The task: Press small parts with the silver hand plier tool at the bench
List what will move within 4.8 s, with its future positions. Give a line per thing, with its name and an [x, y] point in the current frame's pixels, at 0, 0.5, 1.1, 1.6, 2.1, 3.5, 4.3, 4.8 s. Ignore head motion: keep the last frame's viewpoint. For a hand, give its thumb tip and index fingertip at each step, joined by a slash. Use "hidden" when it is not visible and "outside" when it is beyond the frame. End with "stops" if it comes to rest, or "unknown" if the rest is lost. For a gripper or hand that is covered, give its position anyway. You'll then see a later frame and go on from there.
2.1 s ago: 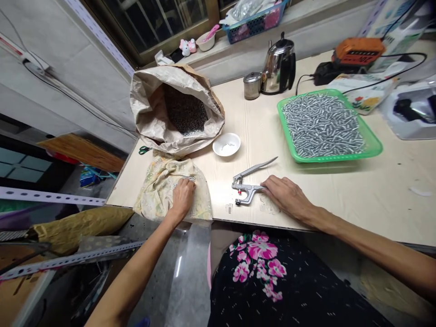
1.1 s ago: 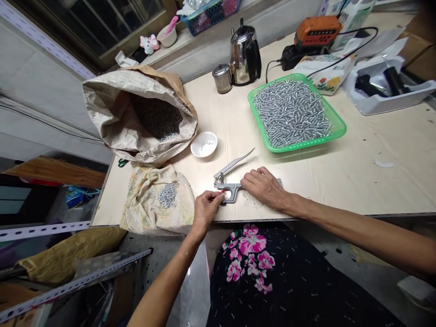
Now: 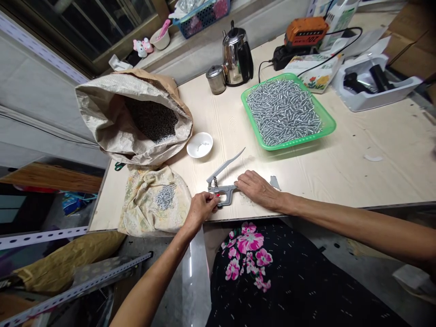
silver hand press pliers: [223, 185] [225, 188] [224, 188] [236, 181] [237, 183] [225, 187] [233, 179] [233, 181]
left hand: [220, 198]/[218, 205] [227, 201]/[219, 206] [224, 199]/[218, 206] [237, 192]/[235, 172] [238, 187]/[236, 186] [218, 200]/[216, 206] [204, 185]/[208, 184] [162, 180]/[166, 183]
right hand: [239, 187]/[239, 189] [236, 193]/[231, 177] [240, 188]/[239, 177] [245, 188]/[241, 175] [243, 181]/[243, 185] [240, 186]/[241, 188] [250, 182]/[248, 183] [249, 184]/[248, 184]

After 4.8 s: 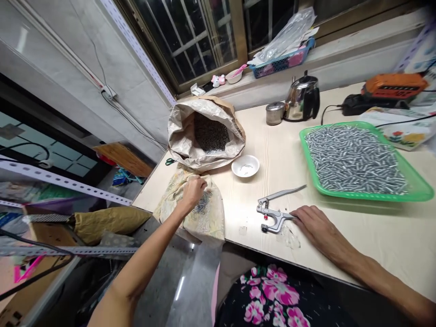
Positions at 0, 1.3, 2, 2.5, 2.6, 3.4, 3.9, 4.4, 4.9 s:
silver hand press pliers: [274, 210] [268, 208] [267, 211] [266, 212] [267, 212] [267, 212] [283, 210] [285, 218] [270, 212]
small silver metal pin: hidden [227, 202] [258, 221] [257, 225] [258, 225] [258, 224] hidden hidden hidden
left hand: [206, 183]/[207, 187] [225, 202]/[227, 200] [261, 222]/[257, 224] [258, 223]/[256, 228] [260, 223]/[256, 228] [259, 222]/[254, 228] [280, 220]/[284, 201] [284, 220]/[283, 217] [268, 210]/[266, 189]
right hand: [294, 220]/[291, 219] [281, 216]/[284, 222] [282, 218]/[283, 222] [279, 219]/[281, 220] [278, 222]/[276, 210] [283, 220]/[286, 208] [289, 223]/[288, 204] [292, 217]/[293, 220] [286, 226]/[281, 203]

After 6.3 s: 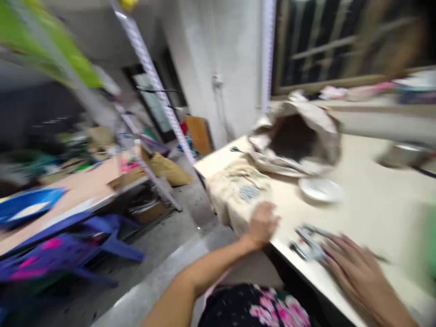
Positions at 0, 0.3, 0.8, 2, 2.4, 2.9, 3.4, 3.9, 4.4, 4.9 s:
small silver metal pin: hidden hidden hidden hidden hidden [293, 217] [302, 227] [305, 234] [300, 236] [304, 234]
left hand: [281, 220]/[278, 208] [289, 218]/[288, 215] [299, 238]/[295, 238] [262, 187]/[261, 190] [262, 187]/[262, 190] [288, 218]/[292, 221] [307, 228]/[299, 230] [305, 233]/[299, 235] [302, 235]/[294, 237] [311, 239]/[295, 237]

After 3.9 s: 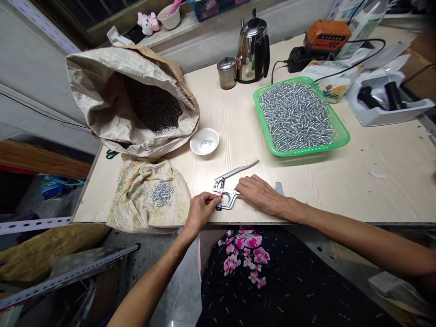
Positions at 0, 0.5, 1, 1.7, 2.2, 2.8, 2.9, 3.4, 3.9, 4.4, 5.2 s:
silver hand press pliers: [228, 188] [226, 189] [226, 189] [226, 190] [226, 190] [243, 185] [242, 185] [243, 188] [224, 193] [227, 193] [229, 191]
left hand: [220, 198]/[219, 201] [220, 201]/[217, 207] [225, 202]/[217, 209] [223, 203]/[218, 210] [222, 200]/[218, 203] [244, 193]/[243, 178] [245, 191]/[243, 181] [245, 190]/[243, 187] [216, 202]/[210, 208] [210, 203]/[209, 210] [171, 189]/[174, 191]
right hand: [237, 194]/[239, 193] [236, 191]/[239, 193] [236, 192]/[237, 193] [243, 196]/[234, 168] [244, 193]/[244, 180] [247, 190]/[245, 179] [247, 188]/[247, 182] [245, 187]/[249, 187] [237, 198]/[237, 193] [240, 195]/[240, 198] [242, 194]/[241, 195]

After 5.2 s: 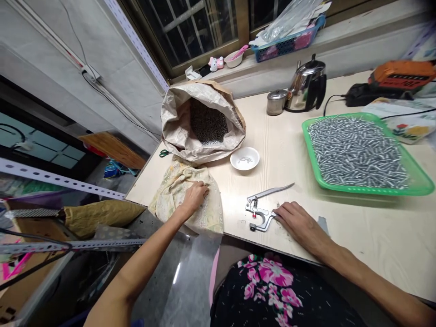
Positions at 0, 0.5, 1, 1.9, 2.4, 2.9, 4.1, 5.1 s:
silver hand press pliers: [262, 209] [263, 210] [265, 208] [263, 209] [261, 211] [262, 211] [279, 213] [260, 212]
small silver metal pin: hidden [235, 205] [245, 212] [252, 219] [251, 223] [251, 224] hidden hidden
left hand: [206, 192]/[208, 195] [230, 202]/[231, 204] [246, 212]/[245, 213] [254, 220]/[250, 224] [254, 223]/[250, 226] [253, 223]/[250, 228] [279, 218]/[279, 209] [246, 205]/[245, 196]
right hand: [277, 216]/[275, 217] [280, 216]/[278, 219] [281, 215]/[279, 220] [281, 217]/[277, 220] [278, 218]/[275, 219] [275, 224]/[272, 197] [280, 218]/[283, 211] [276, 219]/[271, 206]

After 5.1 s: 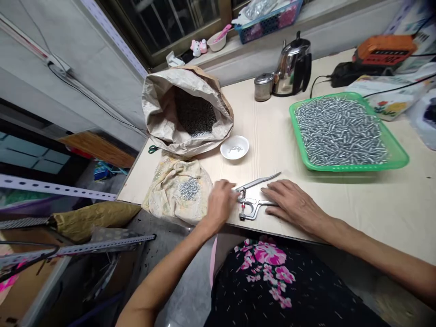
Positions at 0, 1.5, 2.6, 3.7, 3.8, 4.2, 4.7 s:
silver hand press pliers: [251, 199] [262, 183] [263, 184] stops
small silver metal pin: hidden [239, 184] [252, 193] [251, 197] stops
left hand: [237, 193]/[236, 185] [236, 185]/[238, 185] [253, 193]/[250, 195] [254, 197]/[251, 199] [255, 197]/[251, 200] [257, 196]/[251, 198] [259, 197]/[252, 198]
right hand: [267, 204]/[262, 192] [274, 188]/[274, 189] [275, 189]/[276, 193] [272, 191]/[273, 193] [272, 192]/[273, 194] [271, 193]/[271, 189] [271, 196]/[272, 167]

